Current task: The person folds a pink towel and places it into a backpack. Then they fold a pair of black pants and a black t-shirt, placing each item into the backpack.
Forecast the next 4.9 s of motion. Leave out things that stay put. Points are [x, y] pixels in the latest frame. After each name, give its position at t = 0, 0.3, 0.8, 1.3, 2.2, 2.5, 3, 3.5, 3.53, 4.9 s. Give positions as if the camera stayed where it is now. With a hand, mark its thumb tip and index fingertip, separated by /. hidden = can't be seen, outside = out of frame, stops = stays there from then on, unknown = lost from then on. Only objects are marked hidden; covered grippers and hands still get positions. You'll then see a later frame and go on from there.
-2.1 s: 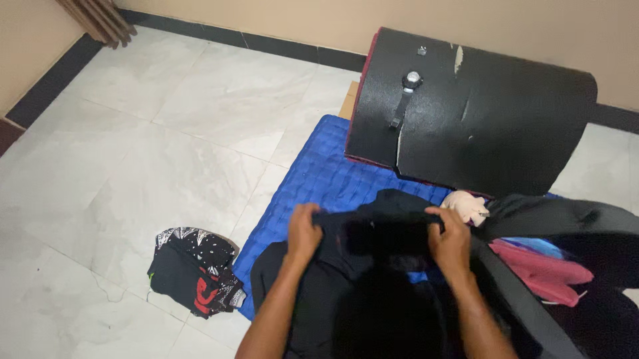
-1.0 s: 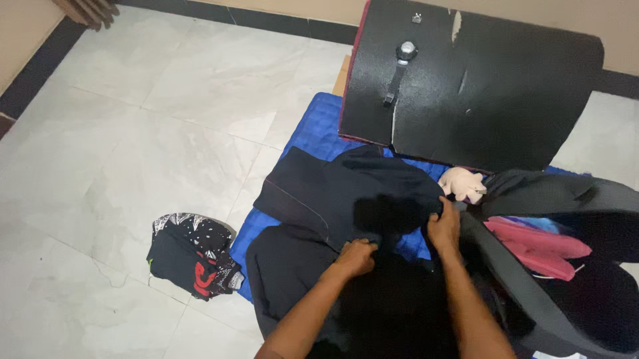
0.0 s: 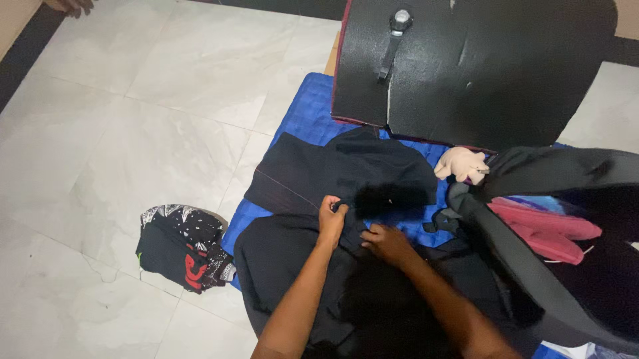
black pants: [344, 179] [347, 178] [346, 181] [344, 180] [344, 182] [344, 183] [352, 186] [359, 176] [362, 173] [349, 188]
left hand: [346, 204]/[342, 203] [345, 209]/[343, 202] [361, 225]/[356, 217] [358, 245]/[363, 236] [357, 246]/[359, 236] [356, 245]/[358, 236] [340, 212]/[344, 199] [308, 180]/[310, 163] [299, 176]/[298, 157] [256, 145]/[266, 144]
right hand: [366, 245]/[368, 237] [395, 215]/[395, 213] [409, 203]/[410, 197] [413, 202]/[411, 195] [400, 202]/[401, 199] [427, 196]/[425, 199] [413, 197]/[414, 191] [431, 192]/[426, 172] [440, 186]/[436, 165] [431, 185]/[421, 184]

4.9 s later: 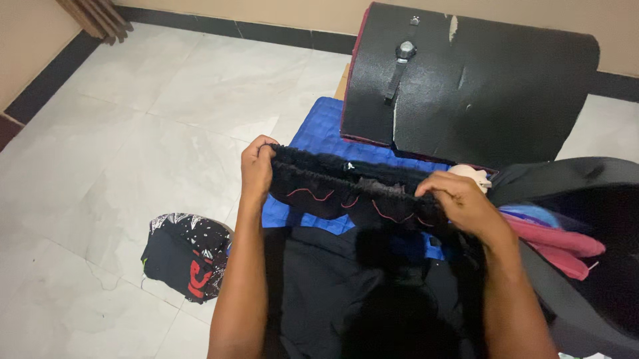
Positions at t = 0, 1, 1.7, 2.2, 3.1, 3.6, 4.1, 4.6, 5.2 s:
black pants: [354, 191] [367, 178] [364, 190] [359, 196] [357, 184] [356, 181] [343, 166] [335, 133] [358, 192]
left hand: [270, 150]/[279, 150] [307, 150]/[298, 140] [327, 164]/[319, 158] [352, 183]/[343, 176] [377, 206]/[370, 187] [357, 190]/[350, 174] [353, 191]/[319, 170] [280, 186]/[279, 157] [316, 219]/[313, 208]
right hand: [430, 189]/[420, 189] [450, 168]/[456, 159] [415, 189]/[396, 173] [385, 175]/[391, 155] [366, 176]/[389, 145] [363, 154]/[380, 139] [333, 149]/[357, 105] [383, 125]/[405, 78] [422, 207]/[441, 191]

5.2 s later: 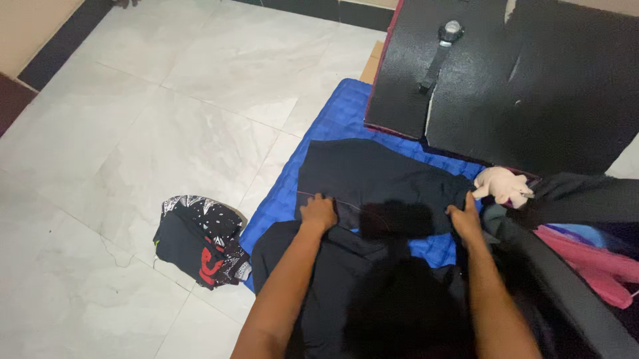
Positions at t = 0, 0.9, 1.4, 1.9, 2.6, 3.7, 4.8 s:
black pants: [379, 189] [385, 186] [381, 184] [358, 177] [379, 188] [400, 196] [398, 195]
left hand: [334, 215]/[331, 203] [400, 226]/[403, 204] [412, 224]/[410, 212] [399, 186]/[386, 171] [386, 178]/[378, 168] [372, 197]/[353, 183] [372, 176]/[368, 162]
right hand: [448, 210]/[470, 193] [451, 208]/[483, 186] [442, 200]/[470, 174] [403, 207]/[425, 183] [412, 230]/[410, 192] [425, 216]/[444, 210] [438, 177]/[436, 167]

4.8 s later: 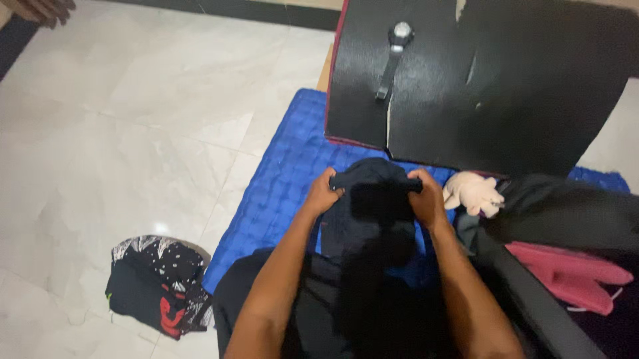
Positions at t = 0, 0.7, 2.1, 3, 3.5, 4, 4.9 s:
black pants: [371, 209] [374, 230] [370, 242] [367, 242] [365, 243] [367, 241] [373, 227]
left hand: [343, 192]/[337, 177] [344, 251]/[362, 219] [330, 226]/[331, 220] [324, 242]/[328, 233] [324, 240]/[321, 234] [339, 243]/[326, 247] [360, 239]/[350, 211]
right hand: [411, 187]/[407, 177] [410, 253]/[394, 224] [414, 245]/[401, 239] [409, 248]/[399, 242] [396, 262]/[389, 244] [390, 259]/[393, 251] [385, 233]/[399, 210]

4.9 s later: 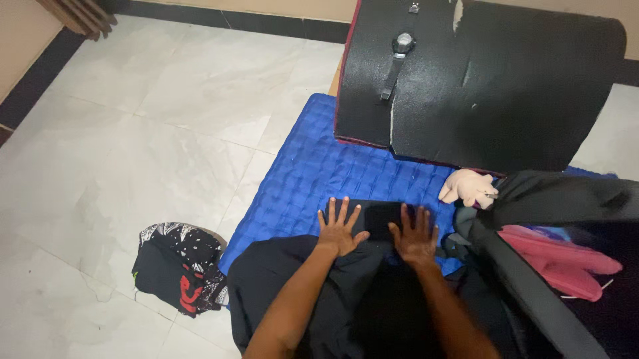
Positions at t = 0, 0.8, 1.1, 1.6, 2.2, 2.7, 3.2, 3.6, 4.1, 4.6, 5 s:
black pants: [377, 221] [395, 224] [388, 221] [391, 224] [394, 224] [389, 226] [391, 227] [388, 225] [385, 223] stops
left hand: [364, 231]/[356, 206] [387, 220]/[382, 196] [381, 227]/[375, 202] [378, 226]/[371, 201] [399, 218]/[394, 195] [368, 212]/[361, 193] [390, 215]/[383, 193] [379, 218]/[368, 197] [373, 216]/[364, 195] stops
right hand: [388, 227]/[402, 205] [380, 223]/[381, 202] [388, 224]/[394, 204] [402, 218]/[416, 202] [402, 219]/[414, 200] [402, 218]/[414, 199] [391, 219]/[395, 200] [397, 220]/[409, 200] stops

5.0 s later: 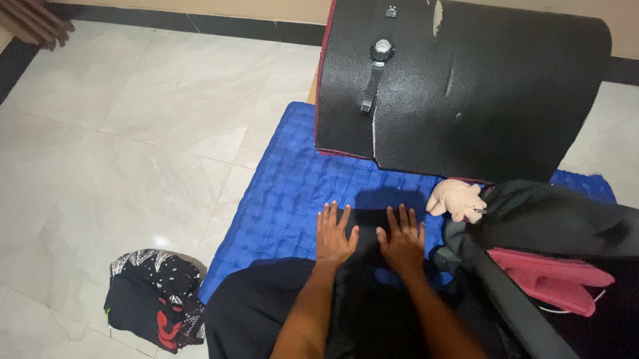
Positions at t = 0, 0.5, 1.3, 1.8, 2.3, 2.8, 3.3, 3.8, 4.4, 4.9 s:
black pants: [368, 234] [369, 235] [370, 239] [373, 250] [533, 334] [593, 315] [542, 279] [546, 298] [559, 321] [606, 329]
gray backpack: [549, 271] [549, 271] [549, 271] [549, 271] [549, 271] [549, 271] [537, 292] [544, 296] [561, 302] [592, 318]
left hand: [356, 228]/[346, 205] [356, 229]/[346, 205] [346, 224]/[323, 224] [347, 238]/[345, 235] [459, 274]/[458, 265] [596, 298]/[546, 243] [519, 246]/[497, 223] [550, 282]/[550, 254] [566, 282]/[565, 262] [597, 310]/[593, 268]
right hand: [379, 229]/[390, 208] [378, 230]/[390, 209] [390, 234]/[419, 219] [402, 248]/[419, 231] [619, 358]/outside [621, 312]/[606, 289] [582, 294]/[576, 267] [569, 308]/[569, 288] [576, 308]/[583, 293] outside

